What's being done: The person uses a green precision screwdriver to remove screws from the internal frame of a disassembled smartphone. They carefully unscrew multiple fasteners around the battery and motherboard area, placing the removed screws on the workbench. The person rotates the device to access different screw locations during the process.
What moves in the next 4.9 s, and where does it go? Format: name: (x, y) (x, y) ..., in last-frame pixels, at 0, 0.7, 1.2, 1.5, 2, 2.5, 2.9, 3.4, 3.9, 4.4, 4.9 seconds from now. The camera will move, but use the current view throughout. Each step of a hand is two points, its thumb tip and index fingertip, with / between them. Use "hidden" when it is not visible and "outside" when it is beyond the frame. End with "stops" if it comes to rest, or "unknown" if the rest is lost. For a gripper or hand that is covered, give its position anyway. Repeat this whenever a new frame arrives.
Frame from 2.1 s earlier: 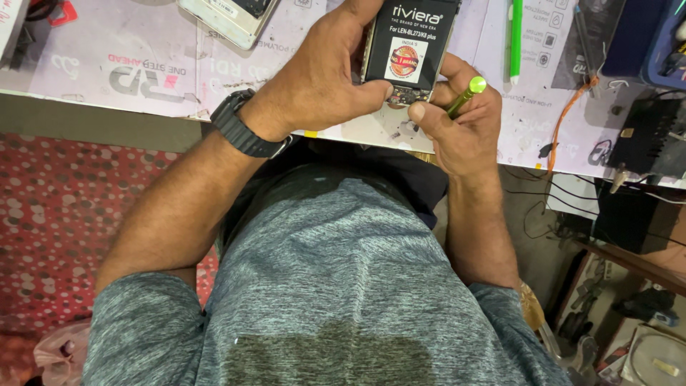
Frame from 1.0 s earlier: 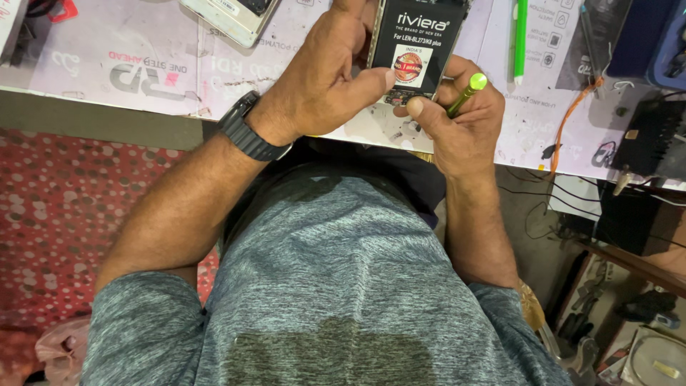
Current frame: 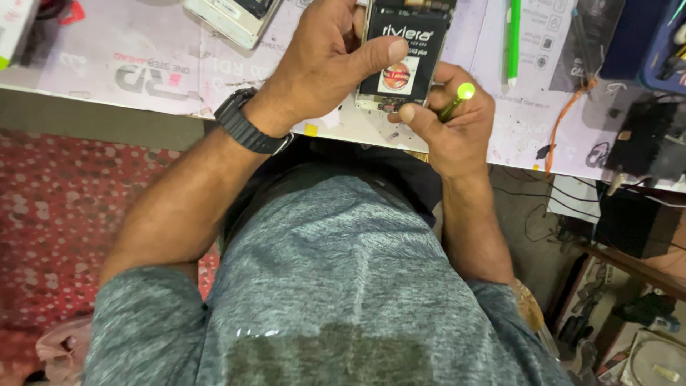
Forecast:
opened smartphone with black battery: (405, 43) (416, 42) (420, 51) (419, 56) (406, 49) (397, 60) (390, 59) (397, 45) stops
green precision screwdriver: (453, 105) (490, 95) (480, 101) (497, 91) (493, 105) (502, 34) outside outside outside outside outside
left hand: (396, 56)/(397, 19) (403, 64)/(417, 11) (413, 73)/(421, 18) (407, 79)/(418, 21) (406, 56)/outside (385, 73)/(373, 26) (363, 45)/(371, 16) (371, 49)/(357, 15) (375, 62)/(357, 46) stops
right hand: (406, 108)/(415, 68) (456, 87)/(445, 65) (437, 95)/(443, 64) (506, 85)/(484, 69) (525, 100)/(482, 89) (484, 36)/(490, 12) outside outside outside outside outside

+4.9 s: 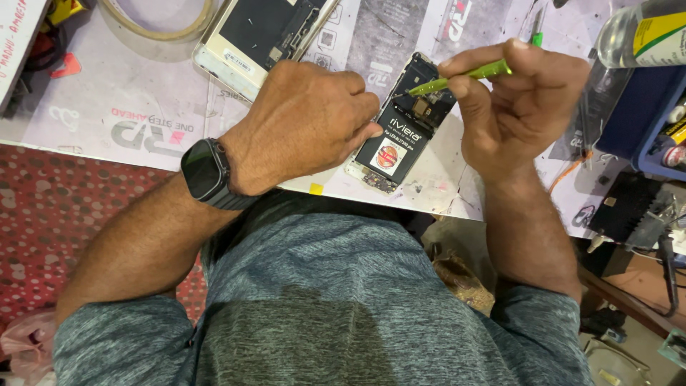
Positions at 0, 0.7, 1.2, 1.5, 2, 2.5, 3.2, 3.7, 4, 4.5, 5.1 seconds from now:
green precision screwdriver: (456, 79) (440, 100) (439, 100) (442, 99) (444, 98) (442, 95) (444, 95) (449, 95) (442, 100) (446, 94) (446, 87)
right hand: (460, 80)/(513, 50) (442, 99)/(470, 84) (440, 107)/(454, 90) (440, 111)/(457, 83) (445, 110)/(463, 84) (443, 102)/(463, 78) (440, 102)/(464, 79) (444, 103)/(464, 79) (447, 105)/(462, 87) (448, 99)/(467, 76) (443, 95)/(467, 67)

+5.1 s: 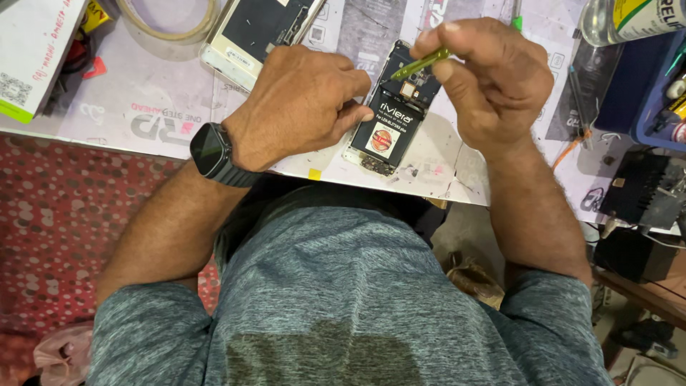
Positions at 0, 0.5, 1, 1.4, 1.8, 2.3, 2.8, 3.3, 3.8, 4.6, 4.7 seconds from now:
opened smartphone with black battery: (393, 108) (393, 104) (389, 106) (382, 114) (390, 121) (397, 117) (403, 86) (384, 77) (390, 80) (402, 93) (402, 93)
green precision screwdriver: (424, 62) (420, 62) (423, 51) (443, 38) (467, 20) (440, 53) (436, 6) (455, 28) outside (499, 3) (486, 1)
left hand: (370, 118)/(356, 99) (371, 115)/(353, 96) (366, 111)/(353, 93) (374, 77)/(388, 43) (371, 76)/(371, 57) (373, 59)/(379, 36) (376, 37)/outside (370, 37)/outside (373, 22)/outside outside (323, 3)/outside
right hand: (424, 71)/(440, 39) (428, 68)/(444, 35) (434, 47)/(447, 21) (454, 30)/(477, 6) (477, 11)/outside (439, 20)/outside outside outside outside outside outside

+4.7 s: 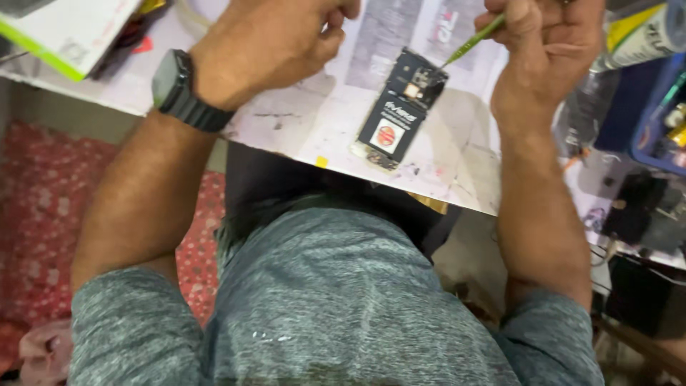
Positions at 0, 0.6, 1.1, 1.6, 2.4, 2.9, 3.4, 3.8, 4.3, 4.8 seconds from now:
green precision screwdriver: (478, 36) (476, 39) (496, 38) (508, 76) (491, 72) (482, 74) (486, 68) stops
left hand: (338, 30)/(337, 16) (392, 97)/(390, 58) (393, 110)/(404, 64) (394, 107)/(401, 68) (391, 104)/(399, 67) stops
right hand: (517, 1)/outside (498, 26)/(528, 11) (531, 17)/outside (547, 67)/(571, 47) (511, 63)/(524, 47) (489, 79)/(497, 64) (486, 77)/(501, 52) (484, 79)/(504, 53) (482, 82)/(503, 56) (500, 72)/(511, 49)

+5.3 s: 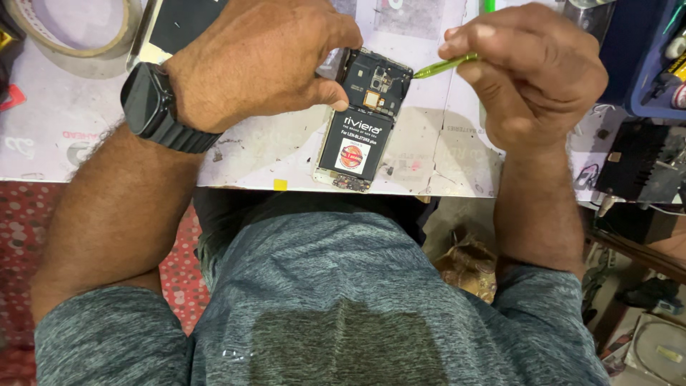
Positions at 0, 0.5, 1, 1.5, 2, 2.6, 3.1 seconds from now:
left hand: (341, 104)/(348, 48) (341, 105)/(349, 47) (345, 103)/(350, 46) (344, 102)/(351, 46) (348, 83)/(366, 28) (361, 39)/(397, 9) (366, 45)/(408, 14)
right hand: (459, 70)/(471, 42) (461, 68)/(475, 38) (461, 65)/(471, 43) (457, 67)/(474, 43) (451, 71)/(473, 40) (442, 57)/(472, 24) (441, 55)/(471, 18)

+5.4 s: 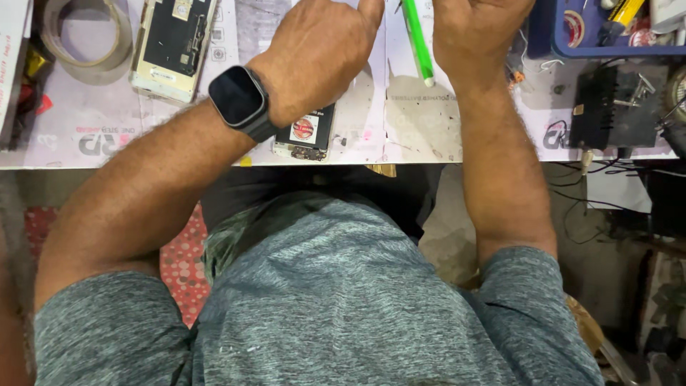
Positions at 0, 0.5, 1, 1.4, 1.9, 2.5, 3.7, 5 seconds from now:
green precision screwdriver: hidden hidden outside outside (392, 28) (404, 20) (380, 36) (351, 60)
left hand: (345, 50)/(364, 9) (351, 45)/(364, 25) (291, 27)/(288, 28) (181, 41)/(176, 42) unknown

